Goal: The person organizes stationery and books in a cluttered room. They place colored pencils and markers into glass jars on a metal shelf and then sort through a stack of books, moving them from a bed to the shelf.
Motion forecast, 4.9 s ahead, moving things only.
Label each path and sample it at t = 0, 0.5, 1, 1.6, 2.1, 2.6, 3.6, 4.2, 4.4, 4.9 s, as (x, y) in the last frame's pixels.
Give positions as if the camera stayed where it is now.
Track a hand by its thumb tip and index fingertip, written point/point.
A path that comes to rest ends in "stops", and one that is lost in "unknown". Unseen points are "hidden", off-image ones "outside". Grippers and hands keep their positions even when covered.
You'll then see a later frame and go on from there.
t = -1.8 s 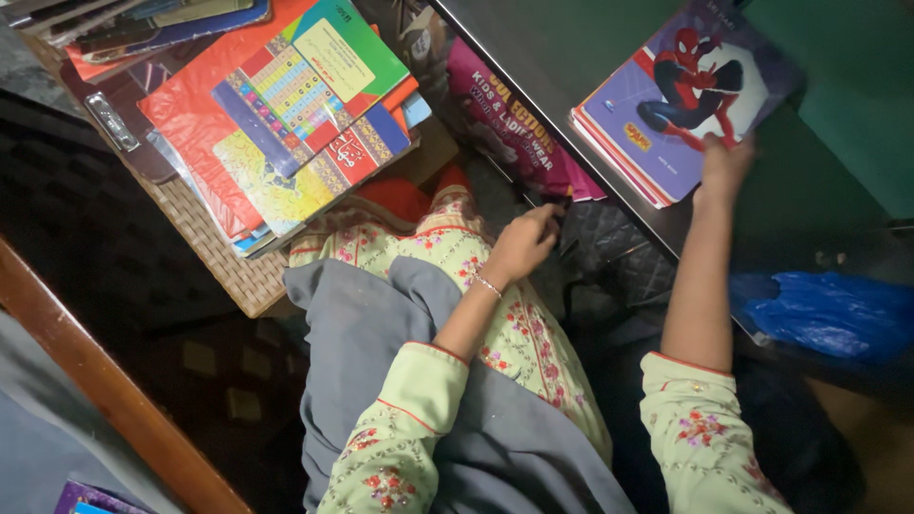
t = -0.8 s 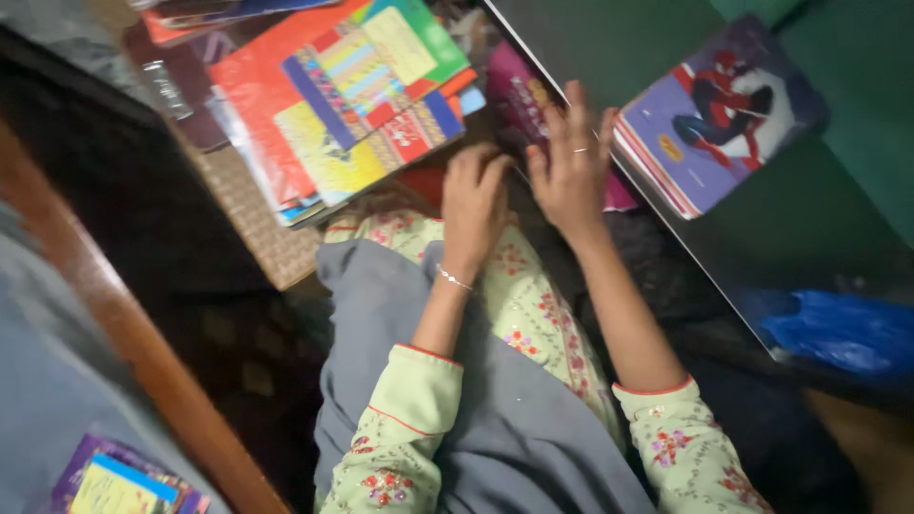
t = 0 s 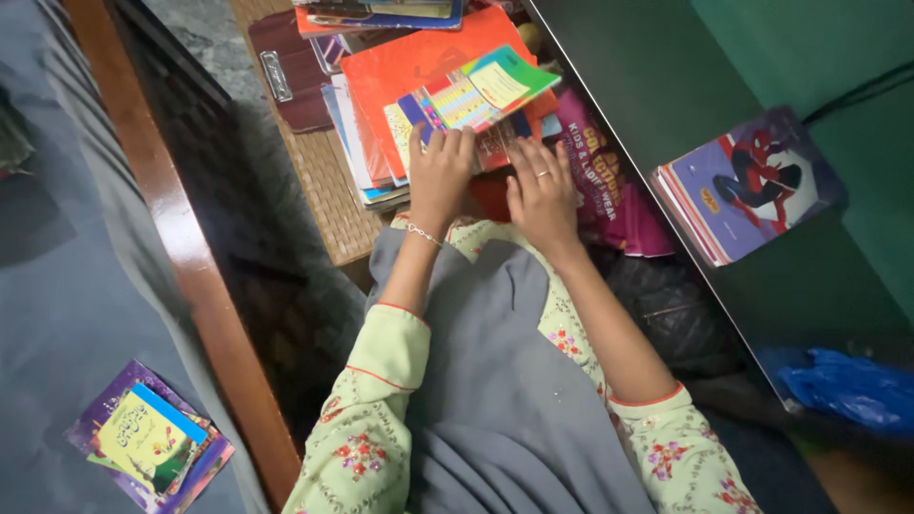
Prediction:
yellow and red booklet with green back: (474, 100) (514, 111) (507, 229) (723, 159) (781, 187) (760, 188) (760, 188) (760, 188) hidden hidden
yellow and red Arabic booklet: (454, 137) (454, 137) (454, 137) (454, 137) (454, 137) (454, 137) (591, 189) (752, 184) (790, 166) (789, 175)
left hand: (463, 151)/(464, 131) (442, 110)/(444, 106) (492, 186)/(498, 181) (542, 186)/(554, 151) (604, 255)/(635, 228) (483, 199)/(488, 181) (538, 211)/(544, 209) (604, 225)/(616, 215) (621, 243)/(627, 232) (624, 248)/(632, 235)
right hand: (510, 179)/(513, 147) (553, 153)/(594, 116) (538, 194)/(543, 155) (749, 186)/(753, 178) (785, 212)/(825, 198) (611, 167)/(621, 159) (615, 217)/(605, 203) (757, 214)/(749, 202) (816, 203)/(803, 194) (740, 212)/(780, 187)

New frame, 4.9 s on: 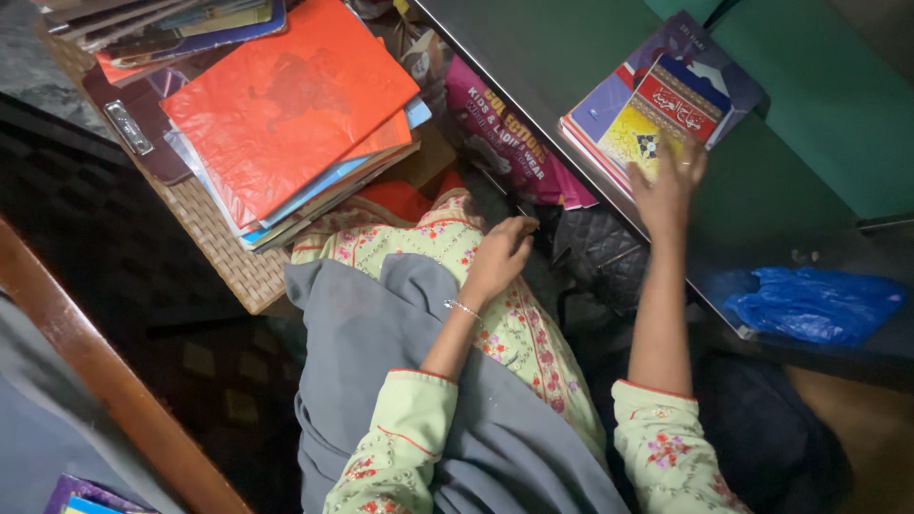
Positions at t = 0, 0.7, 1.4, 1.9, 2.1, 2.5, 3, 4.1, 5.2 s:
yellow and red Arabic booklet: (665, 124) (662, 123) (639, 153) stops
large orange notebook with dark figure: (290, 106) (290, 106) (293, 123) (366, 181) (359, 180) (369, 191) (360, 190) (363, 196) (369, 199)
left hand: (529, 240)/(534, 225) (526, 243)/(531, 225) (327, 202)/(293, 173) (412, 250)/(394, 229) (418, 259)/(397, 234) (349, 272)/(302, 265) (347, 279)/(294, 271) (374, 284)/(370, 262) (352, 280)/(336, 264)
right hand: (637, 167)/(666, 135) (620, 164)/(637, 136) (383, 275)/(381, 255) (434, 231)/(418, 226) (421, 236)/(413, 224) (425, 233)/(418, 213) (402, 277)/(423, 206) (396, 271)/(426, 204) (411, 270)/(431, 211)

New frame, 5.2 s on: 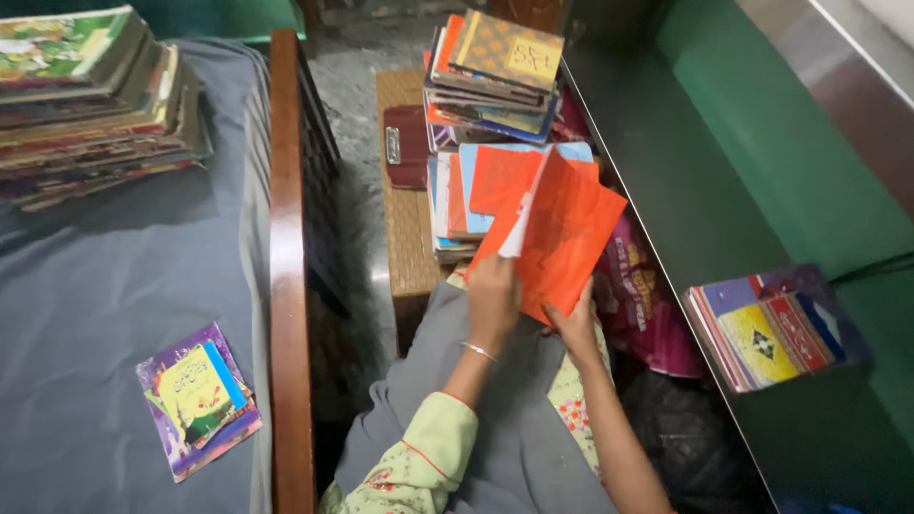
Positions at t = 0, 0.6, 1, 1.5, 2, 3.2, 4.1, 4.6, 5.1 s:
large orange notebook with dark figure: (550, 236) (574, 223) (561, 210) (577, 201) (581, 201) (592, 208) (570, 200) (603, 203) (598, 200)
left hand: (514, 279)/(511, 262) (563, 299)/(568, 267) (570, 290)/(567, 258) (596, 304)/(602, 270) (604, 306)/(612, 273) (614, 325)/(622, 292) (534, 271)/(522, 234) (613, 320)/(647, 291) (596, 301)/(608, 281)
right hand: (545, 305)/(583, 271) (560, 290)/(583, 264) (555, 293)/(590, 260) (559, 301)/(568, 274) (554, 300)/(568, 273) (580, 306)/(593, 287) (557, 289)/(598, 260) (571, 317)/(577, 290) (588, 297)/(588, 272)

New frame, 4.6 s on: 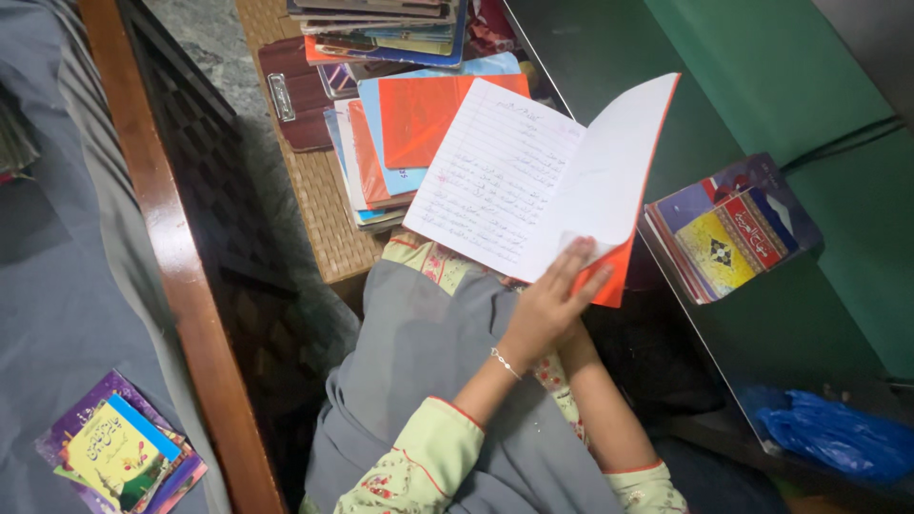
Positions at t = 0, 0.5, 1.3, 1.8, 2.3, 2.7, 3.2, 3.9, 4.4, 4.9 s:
large orange notebook with dark figure: (550, 186) (541, 179) (824, 195) (793, 204) (789, 202) (751, 232) stops
small orange-covered book: (420, 120) (420, 120) (420, 120) (420, 120) (420, 120) (467, 125) (491, 186) (477, 248) (408, 268) (396, 280)
light blue notebook with cottage picture: (373, 128) (373, 128) (373, 128) (373, 128) (373, 128) (373, 128) (373, 128) (373, 128) (459, 134) (419, 211)
left hand: (575, 295)/(608, 261) (554, 274)/(564, 252) (641, 254)/(672, 223) (625, 284)/(652, 256) (612, 264)/(630, 236) (485, 181)/(473, 142) (462, 230)/(468, 214) (460, 272)/(433, 228) (408, 302)/(370, 289) (403, 297)/(351, 289)
right hand: (529, 285)/(531, 253) (544, 262)/(540, 233) (756, 287)/(782, 271) (736, 280)/(750, 274) (737, 272)/(770, 270) (750, 289)/(793, 295) (548, 256)/(550, 213) (493, 283)/(494, 259) (479, 205)/(477, 159) (436, 269)/(430, 242)

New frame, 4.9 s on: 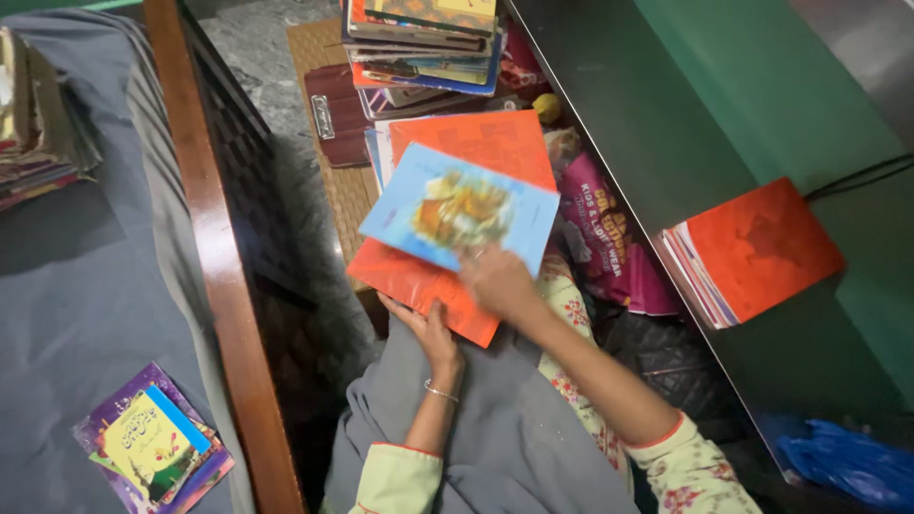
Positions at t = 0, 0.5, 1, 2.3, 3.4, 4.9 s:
small orange-covered book: (421, 286) (424, 326) (428, 366) (505, 359) (514, 371) (508, 366)
light blue notebook with cottage picture: (460, 214) (441, 265) (383, 284) (468, 294) (440, 260) (427, 256)
thick orange-covered book: (478, 143) (478, 143) (470, 161) (503, 246) (515, 300) (555, 364)
white book with green floral picture: hidden hidden hidden (465, 162) (487, 166) (505, 293)
lilac notebook with lily picture: hidden hidden hidden (458, 117) (458, 117) (464, 154)
left hand: (434, 299)/(384, 289) (414, 295)/(410, 284) (378, 322)/(367, 311) (477, 312)/(458, 291) (491, 321)/(476, 304) (490, 314)/(468, 296)
right hand: (467, 272)/(462, 246) (524, 230)/(531, 209) (507, 217)/(491, 167) (548, 305)/(555, 273) (509, 224)/(503, 178) (504, 206)/(489, 175)

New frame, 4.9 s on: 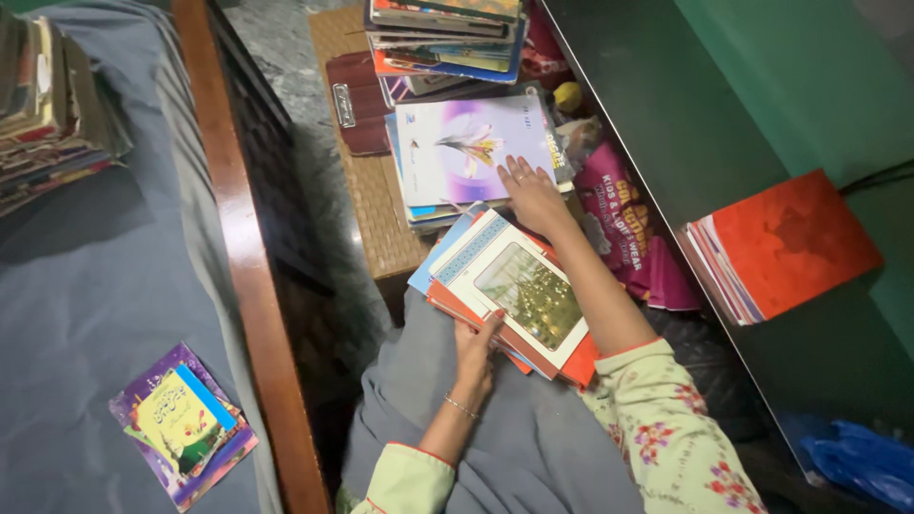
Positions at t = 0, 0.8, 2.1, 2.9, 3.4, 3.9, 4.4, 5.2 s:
light blue notebook with cottage picture: (440, 254) (417, 282) (47, 396) hidden hidden hidden hidden hidden
thick orange-covered book: (568, 363) (592, 347) (283, 492) (238, 433) (246, 382) stops
lilac notebook with lily picture: (474, 147) (518, 273) (227, 377) (128, 396) (145, 361) stops
left hand: (500, 311)/(478, 292) (484, 312)/(475, 297) (146, 434)/(138, 414) (85, 438)/(46, 434) (329, 301)/(317, 278) (633, 266)/(646, 228) (619, 247)/(632, 207) (490, 241)/(490, 212)
right hand: (514, 200)/(499, 168) (507, 351)/(507, 313) (256, 358)/(265, 331) (380, 353)/(372, 334) (512, 334)/(508, 301) (759, 290)/(782, 279) (654, 249)/(684, 220) (578, 218)/(588, 189)

